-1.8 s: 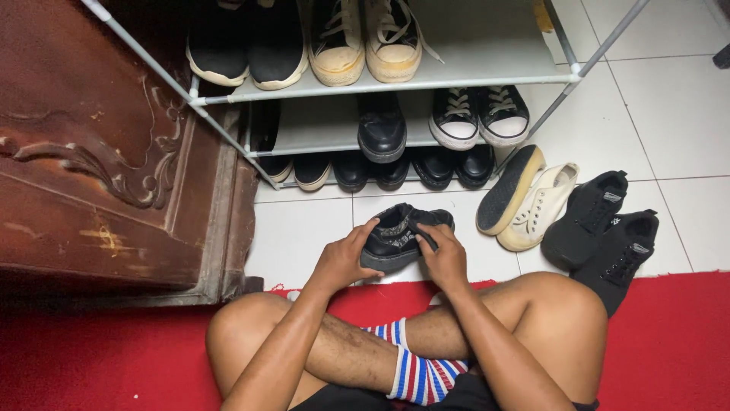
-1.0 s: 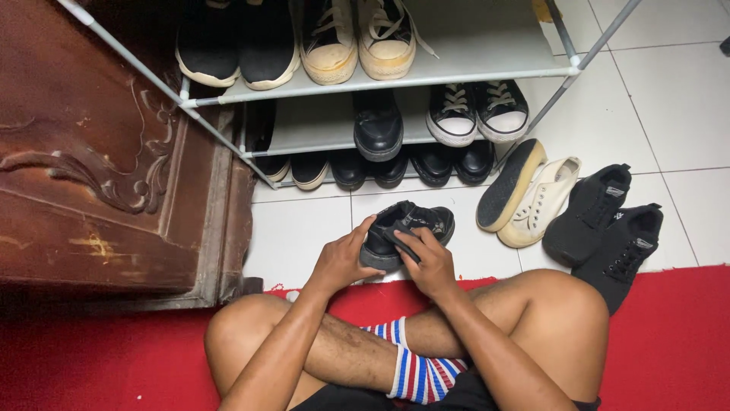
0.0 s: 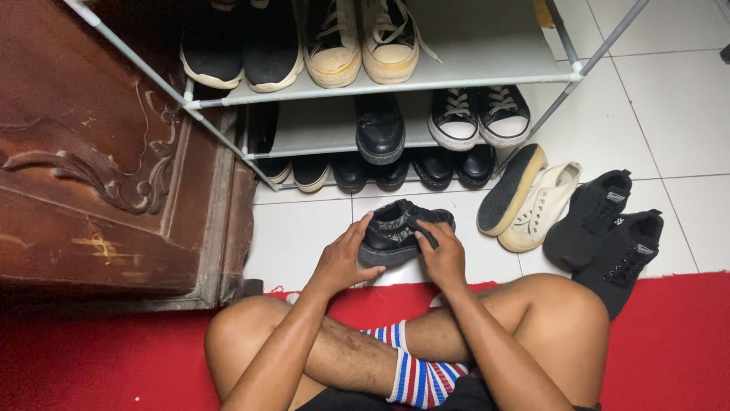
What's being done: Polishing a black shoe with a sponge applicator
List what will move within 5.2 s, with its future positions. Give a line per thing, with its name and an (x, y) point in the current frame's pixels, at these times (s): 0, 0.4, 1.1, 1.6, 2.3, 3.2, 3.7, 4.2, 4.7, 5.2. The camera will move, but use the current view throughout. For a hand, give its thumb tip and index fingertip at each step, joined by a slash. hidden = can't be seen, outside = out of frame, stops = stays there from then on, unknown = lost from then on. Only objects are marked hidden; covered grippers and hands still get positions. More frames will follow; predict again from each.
small black sponge applicator: (423, 233) (414, 240) (419, 234) (420, 234) (436, 230) (428, 230) (447, 232) (442, 232) (413, 243) (428, 236)
left hand: (382, 272)/(373, 211) (382, 273)/(376, 212) (378, 274)/(374, 213) (374, 274)/(371, 215) (370, 272)/(367, 214) (373, 273)/(373, 219) (370, 273)/(369, 217) (371, 269)/(361, 214) (371, 265)/(355, 213) (375, 264)/(360, 209)
right hand: (417, 235)/(417, 222) (408, 242)/(407, 228) (414, 238)/(411, 224) (414, 235)/(411, 223) (430, 231)/(429, 223) (420, 232)/(421, 219) (442, 231)/(443, 224) (435, 231)/(436, 222) (408, 248)/(405, 236) (422, 237)/(420, 225)

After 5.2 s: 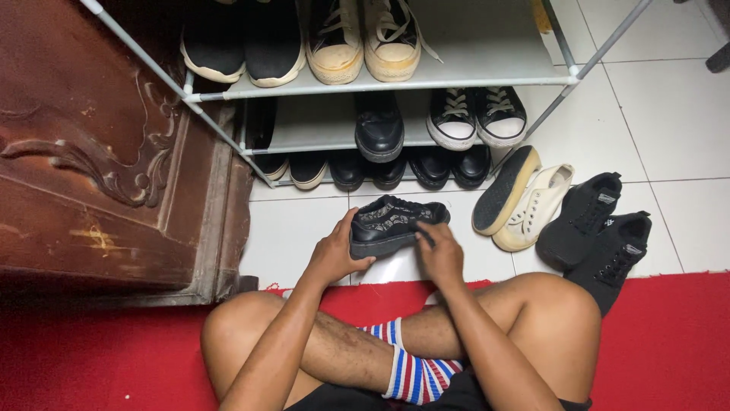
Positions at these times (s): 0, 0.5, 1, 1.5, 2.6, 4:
small black sponge applicator: (424, 234) (420, 236) (397, 248) (408, 241) (415, 239) (421, 229)
right hand: (418, 236)/(417, 223) (413, 238)/(411, 225) (393, 253)/(388, 242) (404, 245)/(402, 233) (409, 243)/(408, 231) (417, 231)/(415, 221)

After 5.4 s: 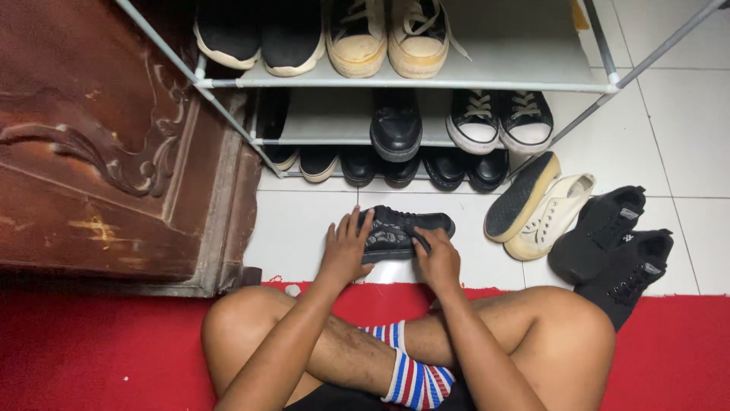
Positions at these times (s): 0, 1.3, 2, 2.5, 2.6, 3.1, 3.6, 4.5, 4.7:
small black sponge applicator: (420, 239) (420, 244) (408, 248) (408, 252) (408, 252) (415, 245) (429, 241) (406, 254) (431, 243)
left hand: (370, 268)/(371, 210) (361, 274)/(355, 235) (354, 266)/(353, 210) stops
right hand: (414, 240)/(413, 229) (414, 247)/(413, 236) (404, 252)/(402, 240) (401, 257)/(398, 244) (401, 256)/(398, 243) (411, 248)/(411, 238) (425, 244)/(425, 233) (401, 258)/(398, 246) (424, 245)/(423, 236)

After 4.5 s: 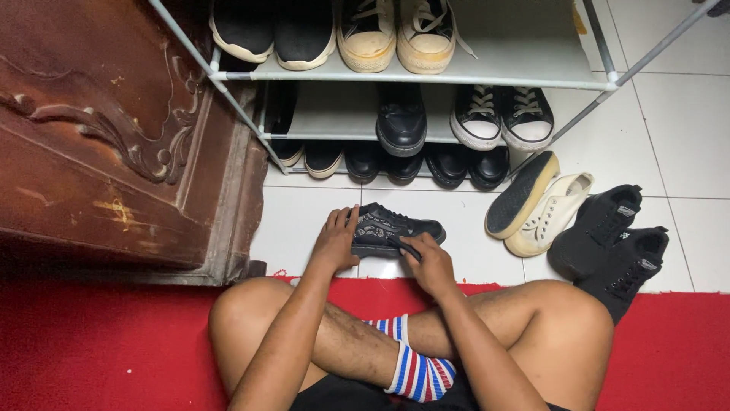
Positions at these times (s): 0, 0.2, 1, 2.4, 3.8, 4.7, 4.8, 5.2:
black shoe with patterned side: (392, 232) (391, 232) (387, 237) (388, 244) (376, 242) stops
small black sponge applicator: (407, 248) (431, 238) (410, 244) (430, 249) (416, 253) (417, 244) (407, 256) (418, 243)
left hand: (357, 261)/(356, 206) (356, 259)/(356, 206) (362, 234)/(362, 230) (363, 239)/(365, 239) (370, 232)/(360, 235) (363, 238)/(361, 221) stops
right hand: (403, 252)/(399, 240) (425, 240)/(424, 231) (406, 247)/(404, 236) (426, 253)/(426, 244) (417, 264)/(410, 249) (413, 252)/(409, 239) (404, 262)/(398, 250) (414, 249)/(410, 238)

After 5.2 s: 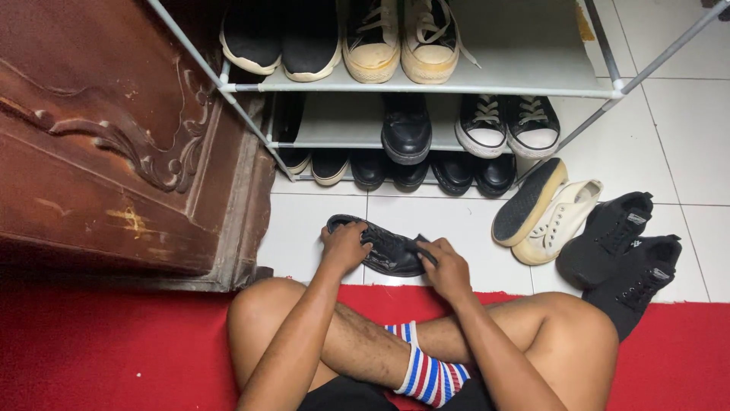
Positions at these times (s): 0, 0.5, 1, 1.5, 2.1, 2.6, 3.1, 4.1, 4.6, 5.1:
left hand: (368, 246)/(366, 228) (368, 245)/(366, 228) (368, 244)/(367, 229) (368, 244)/(367, 227) (369, 243)/(366, 225) (369, 245)/(367, 225) (376, 240)/(377, 220) (365, 235)/(361, 220) (364, 234)/(361, 221) (357, 227)/(358, 223)

